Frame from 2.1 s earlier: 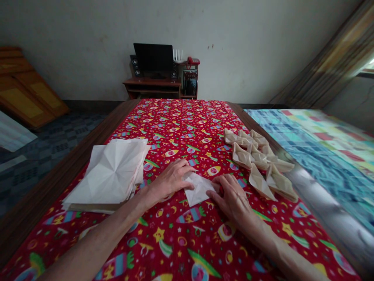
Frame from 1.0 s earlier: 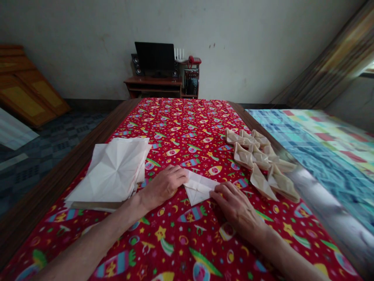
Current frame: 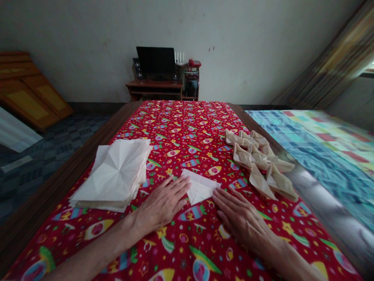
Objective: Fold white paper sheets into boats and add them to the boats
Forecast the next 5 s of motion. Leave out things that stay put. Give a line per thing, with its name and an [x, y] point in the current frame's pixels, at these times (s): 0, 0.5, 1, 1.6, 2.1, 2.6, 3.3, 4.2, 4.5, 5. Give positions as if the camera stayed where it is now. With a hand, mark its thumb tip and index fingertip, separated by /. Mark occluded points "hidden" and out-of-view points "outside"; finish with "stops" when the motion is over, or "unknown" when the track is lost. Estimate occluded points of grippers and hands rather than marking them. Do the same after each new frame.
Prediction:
folded white paper sheet: [200, 187] [199, 188] [198, 190] [195, 184] [194, 183] [194, 183] [194, 181] [194, 184] [189, 182] [189, 181]
left hand: [186, 201]/[193, 187] [192, 183]/[194, 170] [189, 184]/[186, 183] [185, 188]/[185, 191] [181, 189]/[180, 192] [179, 183]/[173, 187] [191, 207]/[203, 192] [173, 198]/[180, 187] [174, 182]/[181, 178] [176, 185]/[182, 180]
right hand: [221, 211]/[209, 198] [211, 191]/[213, 187] [210, 191]/[212, 185] [206, 189]/[207, 193] [210, 193]/[210, 198] [210, 187]/[215, 194] [211, 187]/[209, 183] [212, 206]/[203, 198] [195, 192]/[196, 190] [195, 192]/[197, 192]

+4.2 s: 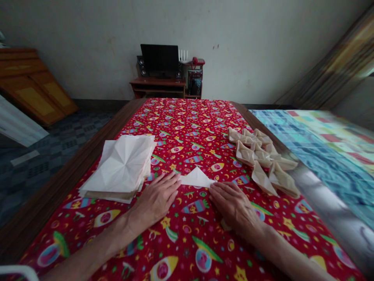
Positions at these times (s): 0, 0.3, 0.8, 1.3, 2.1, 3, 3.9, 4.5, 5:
folded white paper sheet: [197, 179] [193, 177] [192, 176] [192, 175] [187, 171] [196, 182] [194, 185] stops
left hand: [177, 191]/[183, 182] [178, 176]/[185, 173] [180, 179]/[186, 175] [180, 178]/[187, 174] [191, 173]/[192, 161] [190, 176]/[197, 166] [187, 184]/[196, 178] [189, 193]/[195, 186] [186, 182]/[185, 187]
right hand: [215, 200]/[206, 193] [198, 187]/[199, 185] [198, 186]/[200, 186] [200, 184]/[197, 181] [195, 182]/[193, 179] [200, 177]/[198, 176] [204, 192]/[197, 186] [202, 193]/[200, 194] [204, 187]/[203, 191]

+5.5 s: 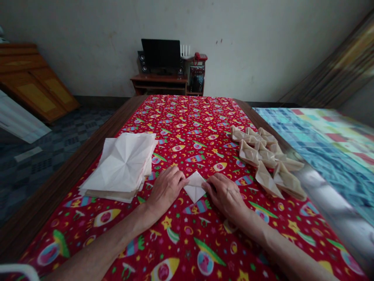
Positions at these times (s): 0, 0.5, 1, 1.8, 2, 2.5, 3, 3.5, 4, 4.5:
left hand: [187, 180]/[182, 183] [185, 178]/[183, 179] [197, 204]/[204, 186] [182, 193]/[188, 182] [184, 180]/[183, 182] [197, 178]/[190, 182] [186, 178]/[190, 179] [194, 197]/[197, 195] [193, 197]/[199, 196] [192, 190]/[195, 189]
right hand: [206, 184]/[210, 190] [204, 182]/[210, 188] [205, 183]/[210, 188] [218, 198]/[204, 186] [219, 199]/[204, 186] [203, 183]/[199, 165] [205, 175]/[200, 176] [213, 197]/[204, 193] [212, 204]/[203, 199] [209, 197]/[208, 202]

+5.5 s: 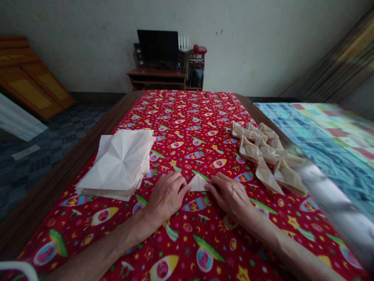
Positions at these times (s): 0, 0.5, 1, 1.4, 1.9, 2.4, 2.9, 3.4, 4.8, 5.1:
left hand: [188, 186]/[184, 190] [187, 186]/[183, 189] [189, 199]/[206, 189] [191, 206]/[203, 188] [181, 207]/[192, 190] [188, 190]/[193, 177] [197, 186]/[194, 164] [189, 185]/[198, 165] [196, 191]/[199, 187] [197, 193]/[197, 194]
right hand: [209, 185]/[212, 189] [206, 183]/[212, 186] [205, 182]/[212, 187] [211, 205]/[195, 190] [216, 210]/[204, 194] [202, 189]/[202, 187] [203, 186]/[203, 189] [206, 187]/[202, 187] [213, 194]/[203, 185] [213, 193]/[208, 193]

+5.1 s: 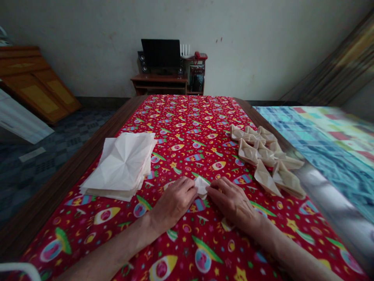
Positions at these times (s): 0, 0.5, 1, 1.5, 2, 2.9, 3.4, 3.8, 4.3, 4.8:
left hand: [196, 194]/[197, 196] [196, 185]/[193, 188] [197, 185]/[190, 187] [194, 185]/[187, 186] [195, 187]/[188, 186] [195, 188]/[196, 189] [195, 190]/[196, 192] [196, 186]/[192, 190] [198, 185]/[191, 188] [200, 185]/[190, 187]
right hand: [212, 195]/[207, 194] [208, 186]/[209, 191] [203, 184]/[209, 189] [205, 185]/[209, 188] [208, 184]/[209, 188] [206, 188]/[204, 192] [211, 195]/[205, 199] [209, 190]/[208, 197] [209, 191]/[211, 197] [207, 188]/[211, 194]

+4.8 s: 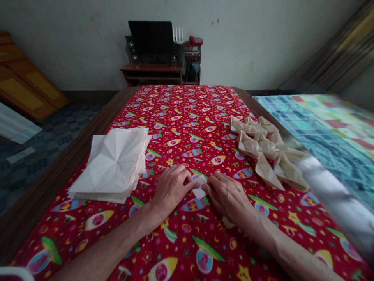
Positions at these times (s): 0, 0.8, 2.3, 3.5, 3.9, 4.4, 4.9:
folded white paper sheet: [199, 187] [200, 186] [203, 177] [202, 179] [201, 178] [197, 180] [197, 180]
left hand: [199, 181]/[189, 184] [198, 182]/[194, 176] [191, 170]/[192, 171] [202, 199]/[205, 180] [199, 199]/[206, 181] [181, 199]/[190, 182] [183, 181]/[188, 169]
right hand: [207, 185]/[211, 191] [208, 187]/[211, 190] [218, 172]/[216, 176] [215, 174]/[216, 178] [201, 207]/[195, 182] [212, 209]/[203, 185] [217, 187]/[208, 176]

